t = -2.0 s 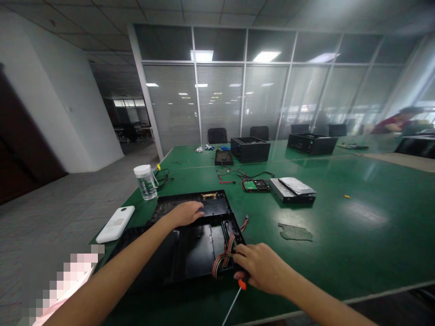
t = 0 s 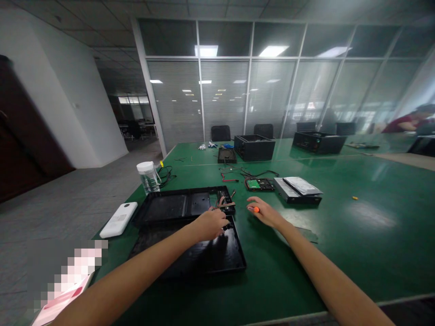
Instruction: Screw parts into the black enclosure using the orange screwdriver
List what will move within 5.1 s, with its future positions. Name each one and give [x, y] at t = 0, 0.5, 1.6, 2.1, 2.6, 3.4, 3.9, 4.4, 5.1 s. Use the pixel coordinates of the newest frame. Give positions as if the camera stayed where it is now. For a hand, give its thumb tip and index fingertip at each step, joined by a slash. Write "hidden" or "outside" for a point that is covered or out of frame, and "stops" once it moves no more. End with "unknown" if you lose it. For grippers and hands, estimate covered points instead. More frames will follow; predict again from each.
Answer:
orange-handled screwdriver: [256, 210] [255, 211] [244, 196] [250, 209] [245, 211] [231, 210] [231, 208] [232, 208] [268, 187]
left hand: [224, 234]/[225, 228] [228, 227]/[227, 230] [230, 223]/[229, 224] [230, 225]/[230, 229] [228, 225]/[229, 221] [228, 226]/[229, 219] [228, 226]/[229, 218] [228, 226]/[228, 219] [229, 226]/[229, 226]
right hand: [251, 210]/[247, 210] [249, 212]/[246, 213] [252, 205]/[250, 200] [260, 194]/[259, 200] [253, 200]/[253, 204] [229, 196]/[235, 200] [229, 194]/[235, 195] [231, 195]/[236, 197] [276, 190]/[272, 195]

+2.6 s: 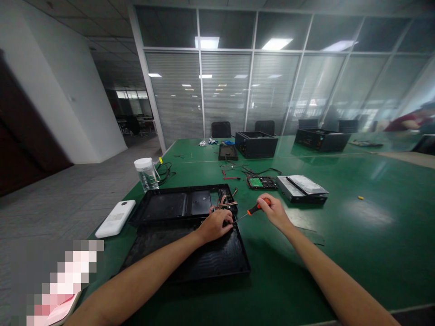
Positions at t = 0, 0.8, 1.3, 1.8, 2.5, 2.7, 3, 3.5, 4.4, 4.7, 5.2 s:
orange-handled screwdriver: [249, 212] [235, 212] [235, 209] [237, 210] [274, 187] [286, 185] [273, 215] outside [257, 218] [268, 201] [256, 201]
black enclosure tray with ribbon cable: [185, 204] [185, 204] [185, 204] [185, 204] [185, 204] [185, 204] [185, 204] [185, 205] [182, 257] [185, 259] [180, 249]
black enclosure cover with brass part: [187, 249] [187, 249] [187, 249] [187, 249] [187, 249] [187, 249] [187, 249] [204, 270] [193, 203] stops
left hand: [232, 227]/[233, 222] [231, 228]/[232, 220] [231, 228]/[232, 219] [231, 228]/[231, 220] [232, 228]/[232, 227] [235, 236]/[233, 237] [234, 230]/[235, 225] [193, 224]/[194, 218] [189, 305]/[192, 300] [191, 309]/[196, 304] [199, 223]/[201, 226]
right hand: [259, 200]/[259, 205] [234, 197]/[240, 201] [234, 194]/[240, 196] [236, 196]/[241, 198] [283, 190]/[278, 195] [281, 194]/[281, 193] [259, 214]/[255, 222] [278, 311]/[270, 307] [241, 221]/[234, 208] [271, 203]/[268, 200] [255, 204]/[257, 205]

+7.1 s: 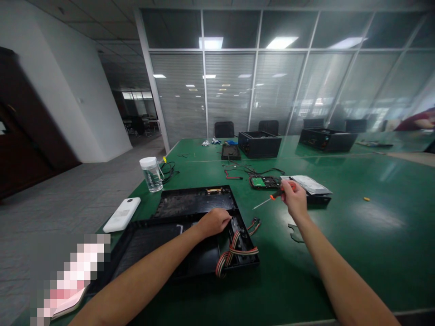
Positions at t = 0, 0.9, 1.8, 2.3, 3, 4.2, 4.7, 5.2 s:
orange-handled screwdriver: [273, 197] [244, 208] [233, 205] [233, 205] [244, 203] [271, 301] [279, 287] [246, 208]
black enclosure tray with ribbon cable: [183, 244] [183, 244] [183, 244] [183, 244] [183, 244] [186, 251] [192, 251] [187, 201]
black enclosure cover with brass part: [196, 201] [196, 201] [196, 201] [196, 201] [196, 201] [197, 202] [197, 201] [190, 242]
left hand: [231, 221]/[231, 223] [228, 221]/[232, 220] [228, 221]/[230, 221] [228, 221]/[231, 221] [229, 221]/[232, 221] [207, 216]/[201, 215] [202, 216]/[204, 213] [193, 286]/[194, 286]
right hand: [283, 182]/[281, 186] [250, 196]/[253, 202] [230, 197]/[238, 195] [228, 194]/[237, 192] [252, 189]/[251, 198] [264, 287]/[258, 281] [271, 275]/[269, 273] [237, 219]/[230, 212]

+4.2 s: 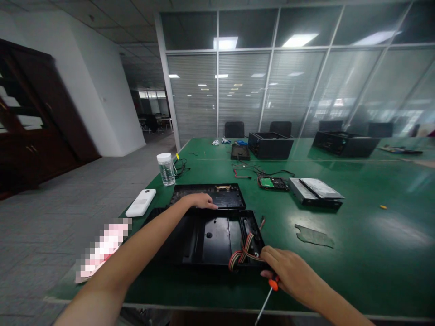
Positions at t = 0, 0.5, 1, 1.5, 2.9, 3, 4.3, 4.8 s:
orange-handled screwdriver: [273, 284] [281, 274] [254, 204] [268, 210] [267, 205] [266, 200] [256, 208] [242, 203]
black enclosure tray with ribbon cable: [197, 237] [203, 238] [199, 194] stops
black enclosure cover with brass part: [207, 197] [208, 195] [202, 228] [197, 234] stops
left hand: [217, 208]/[211, 208] [213, 208]/[214, 205] [206, 262]/[207, 262] [212, 261]/[212, 250] [239, 219]/[238, 221] [239, 219]/[238, 222] [238, 220]/[240, 217] [238, 219]/[240, 211]
right hand: [267, 272]/[262, 267] [274, 264]/[272, 262] [245, 214]/[238, 207] [269, 208]/[267, 203] [264, 205]/[263, 204] [264, 204]/[265, 202] [268, 199]/[267, 203] [241, 194]/[245, 194]

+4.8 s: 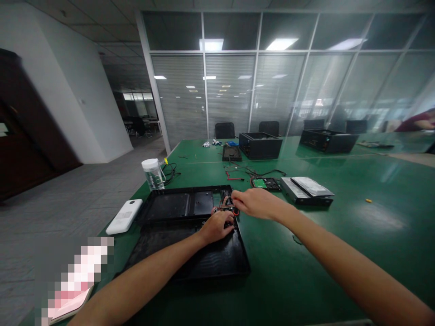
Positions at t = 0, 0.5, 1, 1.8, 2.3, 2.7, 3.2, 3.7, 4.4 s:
orange-handled screwdriver: [236, 211] [237, 213] [237, 213] [272, 188] [253, 237] [274, 312] [248, 250] [251, 234] [254, 216]
black enclosure tray with ribbon cable: [188, 204] [188, 204] [188, 204] [188, 204] [188, 204] [188, 204] [186, 209] [191, 247] [186, 241]
black enclosure cover with brass part: [188, 247] [188, 247] [188, 247] [188, 247] [188, 247] [198, 261] [199, 237] [199, 199] [199, 198]
left hand: [232, 228]/[234, 219] [232, 229]/[234, 220] [232, 229]/[233, 221] [235, 233]/[235, 231] [229, 221]/[226, 216] [202, 220]/[203, 216] [205, 228]/[206, 223] [201, 292]/[207, 289] [207, 226]/[212, 224]
right hand: [234, 201]/[238, 200] [234, 201]/[242, 200] [230, 203]/[242, 203] [275, 196]/[273, 199] [244, 239]/[240, 240] [268, 298]/[264, 298] [248, 246]/[246, 246] [242, 214]/[237, 205] [249, 218]/[242, 212]

